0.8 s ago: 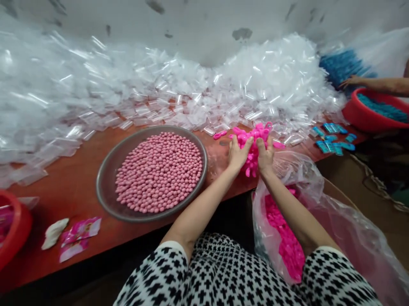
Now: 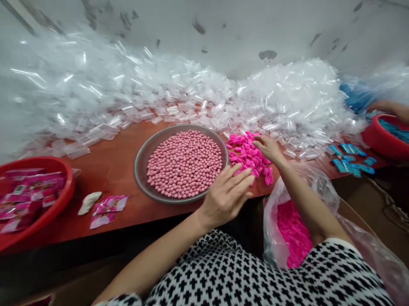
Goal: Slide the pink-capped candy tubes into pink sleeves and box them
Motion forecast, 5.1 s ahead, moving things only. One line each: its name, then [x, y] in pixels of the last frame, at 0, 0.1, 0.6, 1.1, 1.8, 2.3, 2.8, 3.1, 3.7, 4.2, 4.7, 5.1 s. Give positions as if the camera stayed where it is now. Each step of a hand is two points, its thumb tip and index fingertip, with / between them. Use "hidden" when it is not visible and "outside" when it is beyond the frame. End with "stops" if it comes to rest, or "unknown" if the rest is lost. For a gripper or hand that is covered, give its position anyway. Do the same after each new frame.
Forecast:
clear plastic candy tube: hidden hidden [225, 122] [213, 142] [216, 144] [192, 155] [188, 158] [186, 159] [192, 165] [202, 170] [195, 176] [195, 173]
pink tube cap: hidden hidden hidden hidden hidden hidden hidden hidden hidden [213, 162] [202, 173] [201, 169]
left hand: [248, 195]/[258, 178] [223, 193]/[229, 177] [214, 194]/[207, 191] [198, 196]/[194, 201] [180, 156]/[183, 151] [190, 159]/[189, 148] [190, 161]/[192, 153] [190, 160]/[189, 155] [194, 166]/[196, 158] [202, 174]/[207, 166] [197, 177]/[205, 173] [195, 175]/[202, 171]
right hand: [254, 142]/[252, 139] [244, 138]/[242, 138] [226, 124]/[224, 124] [215, 143]/[216, 132] [215, 148]/[216, 150] [197, 161]/[202, 156] [210, 153]/[209, 145] [244, 166]/[243, 167] [236, 166]/[237, 167] [209, 171]/[212, 160] [198, 178]/[212, 176] [195, 179]/[206, 173]

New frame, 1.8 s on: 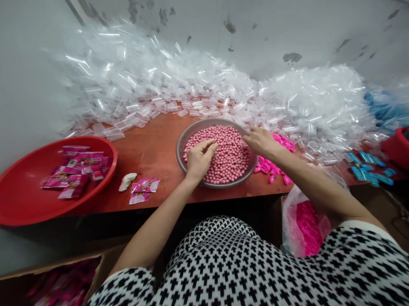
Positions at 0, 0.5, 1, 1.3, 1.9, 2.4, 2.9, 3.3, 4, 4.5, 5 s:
clear plastic candy tube: [244, 139] [226, 146] [226, 148] [224, 149] [228, 155] [238, 160] [233, 165] [233, 163] [229, 161] [224, 156] [228, 158]
pink tube cap: hidden hidden hidden hidden hidden [251, 153] [239, 162] [237, 158] [232, 158] [226, 151] [233, 152]
left hand: [219, 145]/[219, 141] [225, 149]/[223, 140] [229, 151]/[228, 145] [230, 149]/[226, 145] [232, 155]/[231, 149] [239, 163]/[242, 157] [236, 165]/[240, 163] [234, 163]/[238, 161] [231, 160]/[235, 158] [225, 155]/[229, 149] [229, 157]/[231, 151]
right hand: [244, 142]/[243, 144] [230, 152]/[233, 148] [246, 145]/[244, 138] [268, 162]/[266, 163] [257, 162]/[257, 163] [249, 160]/[248, 152] [236, 166]/[247, 166] [234, 166]/[242, 163] [234, 162]/[234, 159] [230, 157]/[226, 147] [242, 147]/[236, 149]

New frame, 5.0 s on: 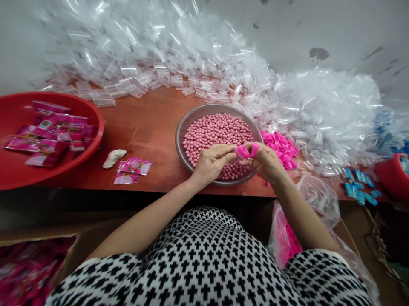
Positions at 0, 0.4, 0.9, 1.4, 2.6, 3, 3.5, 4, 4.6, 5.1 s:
clear plastic candy tube: [235, 156] [233, 160] [192, 139] [165, 125] [168, 131] stops
pink tube cap: [245, 151] [238, 154] [195, 133] [167, 119] [175, 127] stops
clear plastic candy tube: hidden hidden hidden [267, 119] [234, 143] [236, 148] [234, 146] [232, 143] [237, 145] [233, 141]
pink tube cap: hidden hidden hidden hidden hidden hidden hidden hidden [245, 142] [247, 131]
right hand: [257, 149]/[247, 148] [242, 150]/[238, 153] [269, 111]/[264, 115] [265, 117]/[267, 117] [239, 150]/[237, 135] [238, 153]/[235, 150] [261, 170]/[264, 169] [264, 166]/[265, 167] [246, 148]/[244, 141] [245, 137]/[239, 124]

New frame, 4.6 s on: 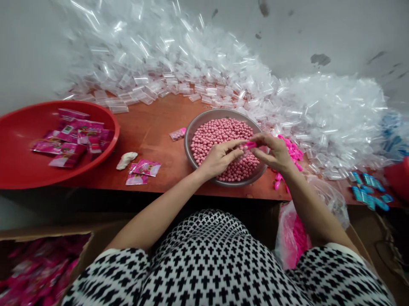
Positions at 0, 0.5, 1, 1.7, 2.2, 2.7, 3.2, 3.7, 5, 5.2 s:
clear plastic candy tube: [243, 147] [239, 143] [237, 151] [239, 148] [236, 149] [184, 119] hidden hidden hidden hidden
pink tube cap: [251, 144] [252, 134] [243, 149] [246, 144] [240, 144] [185, 111] hidden hidden hidden hidden
clear plastic candy tube: hidden hidden hidden hidden hidden hidden [270, 123] [243, 143] [242, 147] [236, 143]
left hand: [246, 151]/[250, 142] [242, 148]/[244, 139] [240, 152]/[246, 146] [241, 149]/[244, 141] [236, 147]/[242, 140] [182, 116]/[181, 109] [228, 132]/[228, 122] [243, 147]/[243, 141] [242, 151]/[241, 143] [241, 147]/[239, 140]
right hand: [252, 149]/[250, 143] [251, 139]/[245, 127] [245, 155]/[235, 144] [253, 143]/[245, 139] [239, 140]/[233, 143] [269, 124]/[263, 121] [270, 121]/[271, 117] [251, 146]/[247, 145] [247, 154]/[242, 141] [273, 151]/[269, 148]

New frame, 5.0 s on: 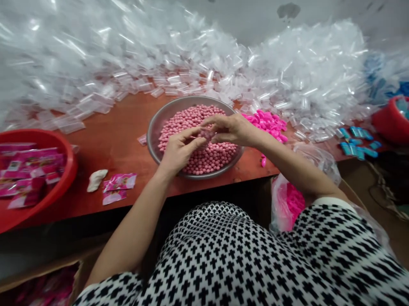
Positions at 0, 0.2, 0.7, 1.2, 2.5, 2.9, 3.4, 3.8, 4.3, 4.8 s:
clear plastic candy tube: [208, 133] [199, 132] [202, 135] [206, 136] [203, 135] [196, 138] [200, 137] [196, 133] [193, 131] [131, 111]
pink tube cap: hidden hidden hidden [224, 118] [203, 120] [197, 128] [200, 128] [198, 123] [191, 122] [125, 94]
left hand: [207, 139]/[207, 130] [204, 134]/[202, 127] [203, 136]/[202, 127] [207, 140]/[211, 131] [202, 138]/[206, 129] [196, 141]/[204, 134] [203, 141]/[210, 135] [194, 134]/[198, 127] [192, 133]/[195, 127] [135, 109]/[133, 102]
right hand: [214, 140]/[206, 128] [245, 130]/[241, 127] [253, 143]/[251, 143] [231, 129]/[224, 121] [209, 130]/[206, 126] [204, 140]/[199, 136] [202, 141]/[195, 124] [200, 148]/[192, 115] [192, 142]/[188, 113] [231, 103]/[233, 89]

